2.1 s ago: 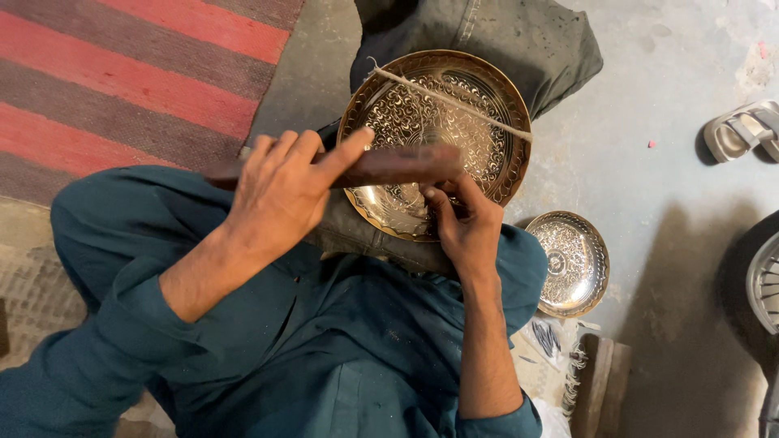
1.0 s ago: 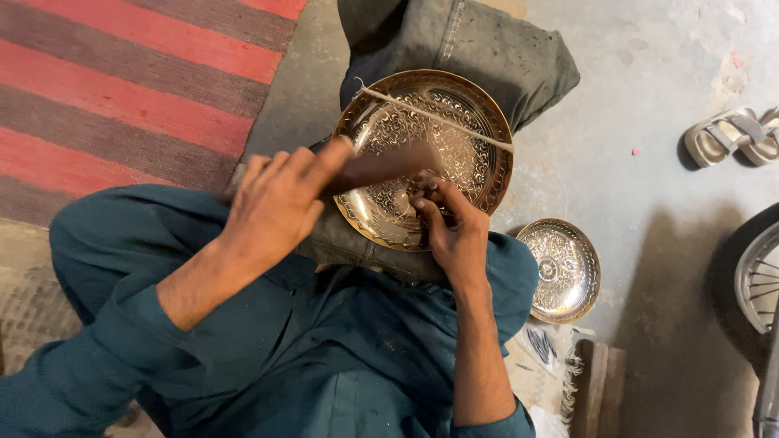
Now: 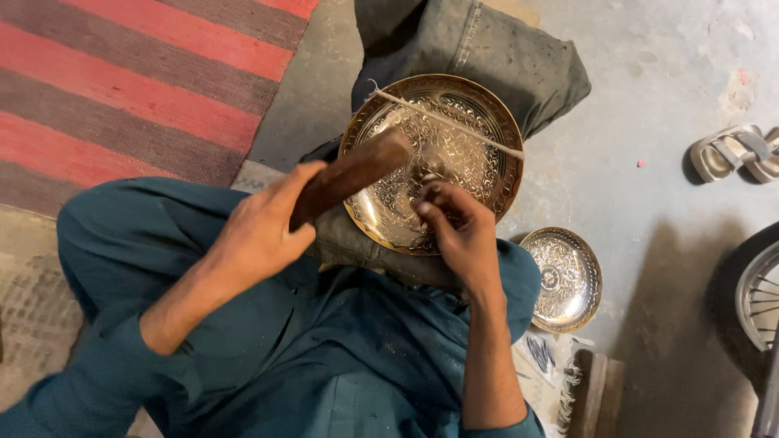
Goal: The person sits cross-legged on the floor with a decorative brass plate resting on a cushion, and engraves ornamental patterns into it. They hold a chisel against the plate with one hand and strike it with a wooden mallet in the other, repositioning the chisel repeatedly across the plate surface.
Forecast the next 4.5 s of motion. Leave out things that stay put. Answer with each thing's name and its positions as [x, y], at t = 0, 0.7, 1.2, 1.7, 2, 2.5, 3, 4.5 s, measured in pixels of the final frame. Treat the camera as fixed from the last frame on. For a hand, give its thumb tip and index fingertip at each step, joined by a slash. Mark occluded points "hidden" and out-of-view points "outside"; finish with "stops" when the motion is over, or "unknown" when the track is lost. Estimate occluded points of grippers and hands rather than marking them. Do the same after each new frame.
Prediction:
wooden mallet stick: [329, 187] [342, 173] [323, 191] [342, 180] [326, 186] [328, 184] [342, 167] [299, 330]
left hand: [310, 224]/[322, 163] [322, 212]/[341, 142] [314, 200]/[351, 153] [314, 199]/[353, 152] [317, 201]/[348, 147] [312, 194]/[348, 148] [323, 203]/[339, 133] [356, 213]/[339, 208]
right hand: [422, 209]/[423, 190] [421, 209]/[428, 187] [420, 208]/[424, 186] [423, 209]/[426, 184] [422, 209]/[423, 189] [424, 208]/[424, 190] [425, 203]/[430, 183] [490, 167]/[505, 154]

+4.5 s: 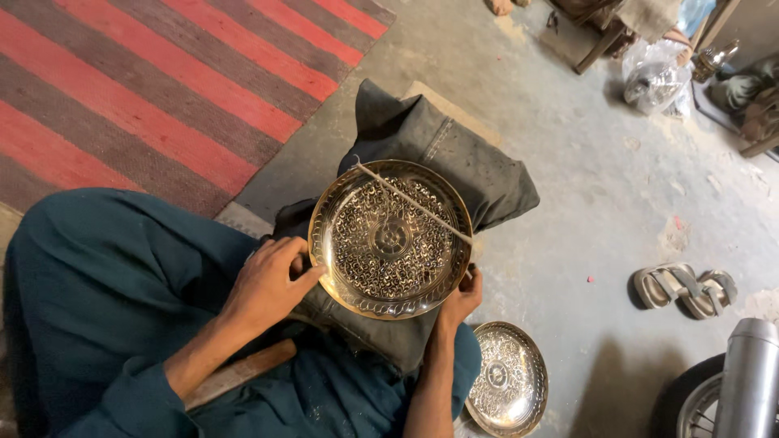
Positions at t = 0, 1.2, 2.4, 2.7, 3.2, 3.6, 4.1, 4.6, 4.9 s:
wooden mallet stick: [231, 377] [254, 361] [344, 227] [339, 216] [321, 189] [345, 215] [361, 219] [342, 205] [366, 218]
small metal chisel: hidden [482, 340] [409, 290] stops
left hand: [321, 269]/[306, 261] [234, 396]/[247, 352] [291, 244]/[346, 206] [311, 231]/[373, 206] [329, 210]/[381, 204] [319, 226]/[383, 204] [339, 216]/[392, 208] [336, 217]/[387, 205] [335, 221]/[387, 205]
right hand: [453, 253]/[469, 244] [479, 335]/[486, 331] [401, 294]/[409, 284] stops

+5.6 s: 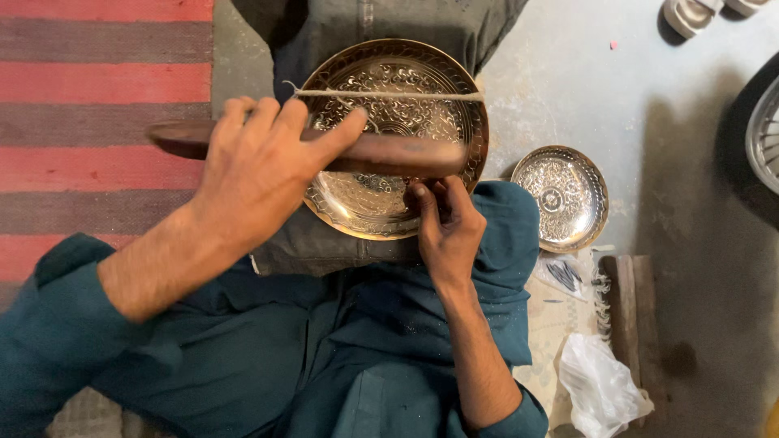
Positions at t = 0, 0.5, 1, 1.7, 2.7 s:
wooden mallet stick: [309, 148] [348, 135] [322, 188] [294, 188] [300, 183]
small metal chisel: [432, 185] [429, 179] [419, 172] [418, 187] [417, 182]
left hand: [311, 155]/[356, 107] [313, 151]/[356, 107] [298, 230]/[311, 158] [285, 193]/[322, 140] [287, 191]/[323, 135]
right hand: [421, 186]/[427, 173] [423, 187]/[430, 172] [413, 184]/[413, 168] [406, 187]/[406, 171] [408, 180]/[410, 164]

